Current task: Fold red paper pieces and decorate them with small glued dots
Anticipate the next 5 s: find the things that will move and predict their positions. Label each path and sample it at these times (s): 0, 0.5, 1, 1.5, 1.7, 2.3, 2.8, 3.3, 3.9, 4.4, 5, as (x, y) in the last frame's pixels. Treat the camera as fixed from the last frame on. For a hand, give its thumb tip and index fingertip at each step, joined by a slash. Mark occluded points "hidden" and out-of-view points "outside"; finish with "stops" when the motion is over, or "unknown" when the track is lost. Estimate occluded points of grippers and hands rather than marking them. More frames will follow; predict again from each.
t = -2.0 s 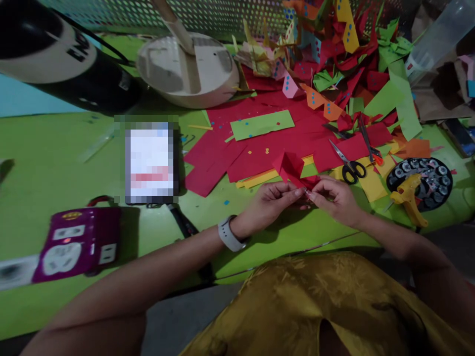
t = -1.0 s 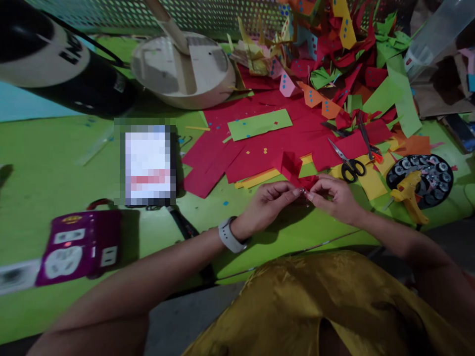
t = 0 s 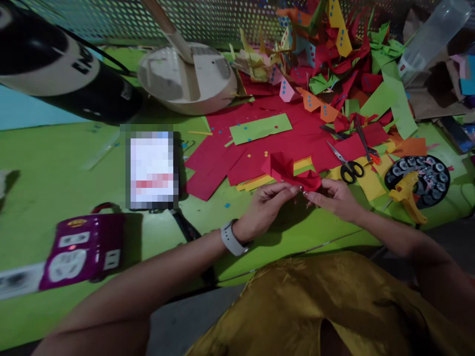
folded red paper piece: (294, 176) (293, 175) (292, 177) (290, 179) (292, 180) (296, 180) (294, 179) (301, 185) (298, 193) (313, 181) (306, 176)
left hand: (302, 188)/(298, 199) (301, 188)/(295, 205) (299, 188)/(293, 199) (310, 199)/(304, 207) (310, 199)/(306, 207) (310, 198)/(306, 204) (311, 202)/(304, 207) (311, 203)/(303, 210) (296, 190)/(287, 205) (296, 184)/(296, 173) (299, 184)/(290, 194)
right hand: (303, 198)/(302, 193) (306, 193)/(303, 201) (306, 194)/(317, 198) (306, 194)/(315, 200) (305, 196)/(314, 200) (305, 194)/(313, 199) (307, 199)/(312, 202) (307, 204)/(309, 206) (306, 219)/(310, 219) (338, 170)/(349, 193) (341, 182)/(346, 200)

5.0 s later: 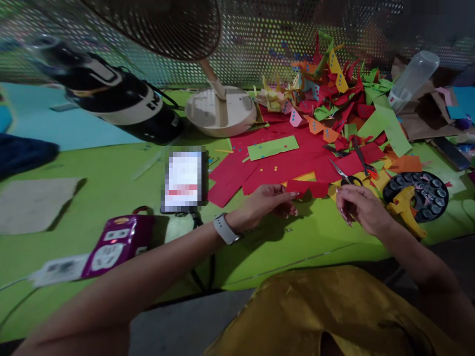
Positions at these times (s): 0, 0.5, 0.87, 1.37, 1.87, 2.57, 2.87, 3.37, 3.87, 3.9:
folded red paper piece: (308, 188) (301, 193) stops
green paper rectangle: (273, 147) (273, 147) (275, 147) (274, 143) (269, 126) (272, 114) (274, 133) (267, 136) stops
left hand: (302, 195)/(293, 204) (263, 159)/(258, 148) (263, 158)/(261, 150) (264, 154)/(265, 144) (255, 134)/(257, 136) (256, 122)/(261, 122) (267, 143)/(268, 140) (278, 200)/(280, 187) (283, 198)/(284, 190) (283, 199)/(285, 186)
right hand: (336, 191)/(342, 208) (333, 198)/(339, 215) (330, 195)/(335, 213) (328, 196)/(334, 214) (328, 195)/(333, 212) (342, 208)/(347, 227) (390, 218)/(389, 221) (404, 212)/(408, 201) (398, 205)/(399, 201) (402, 210)/(405, 204)

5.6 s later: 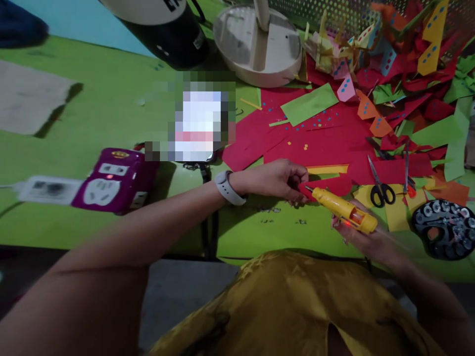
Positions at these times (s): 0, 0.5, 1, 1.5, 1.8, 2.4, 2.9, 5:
folded red paper piece: (329, 186) (327, 187) (327, 188) (328, 188) (327, 188) (328, 188) (327, 190) (323, 194)
yellow glue gun: (345, 210) (341, 209) (340, 209) (339, 210) (339, 210) (339, 211) (335, 218) (439, 241)
metal tweezers: (407, 168) (407, 168) (407, 168) (407, 168) (407, 168) (407, 168) (407, 168) (436, 175)
left hand: (307, 204)/(302, 194) (308, 205)/(300, 196) (308, 205)/(301, 197) (307, 206)/(300, 198) (308, 206)/(300, 198) (309, 207)/(299, 198) (309, 206)/(298, 197) (300, 194)/(300, 193)

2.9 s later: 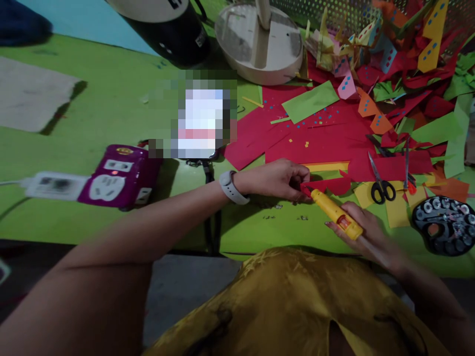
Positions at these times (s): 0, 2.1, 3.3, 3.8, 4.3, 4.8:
yellow glue gun: (336, 214) (437, 235) stops
metal tweezers: (407, 166) (430, 170) hidden (351, 122) stops
left hand: (311, 202)/(299, 194) (301, 190)/(301, 189) stops
right hand: (332, 224)/(336, 222) (431, 168)/(436, 153) unknown

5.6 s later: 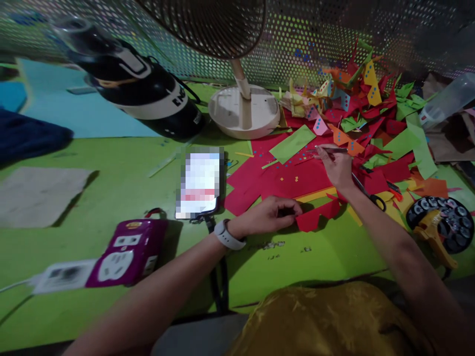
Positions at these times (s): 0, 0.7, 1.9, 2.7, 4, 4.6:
folded red paper piece: (318, 215) (318, 215) (318, 213) (314, 219) (311, 223) (312, 223)
metal tweezers: (332, 150) (316, 157) (335, 144) (338, 207) (331, 209) (331, 209)
left hand: (297, 221)/(300, 222) (297, 221)/(300, 221) (301, 231)/(300, 222) stops
right hand: (317, 146)/(314, 149) (302, 156)/(300, 159) (321, 137)/(315, 144) (339, 201)/(333, 205) (327, 203)/(325, 208) (326, 206)/(326, 209)

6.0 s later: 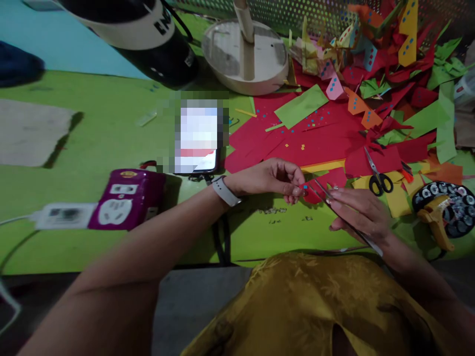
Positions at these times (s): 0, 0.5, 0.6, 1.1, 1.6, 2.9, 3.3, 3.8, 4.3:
folded red paper piece: (324, 185) (324, 184) (324, 184) (326, 187) (326, 191) (325, 192) (325, 192) (316, 195) (332, 178)
metal tweezers: (347, 219) (338, 218) (337, 219) (337, 222) (338, 224) (336, 226) (346, 224) (341, 187) (360, 173)
left hand: (303, 199)/(300, 191) (304, 199)/(299, 191) (303, 199)/(299, 190) (301, 197)/(299, 192) (298, 200)/(300, 195) (298, 197)/(299, 193) (298, 200)/(298, 192) (307, 210)/(302, 191) (317, 187)/(311, 176)
right hand: (328, 221)/(331, 205) (322, 221)/(318, 216) (322, 221)/(317, 216) (321, 226)/(314, 222) (320, 229)/(316, 225) (320, 231)/(317, 224) (332, 231)/(325, 222) (331, 192)/(321, 179) (344, 173)/(337, 165)

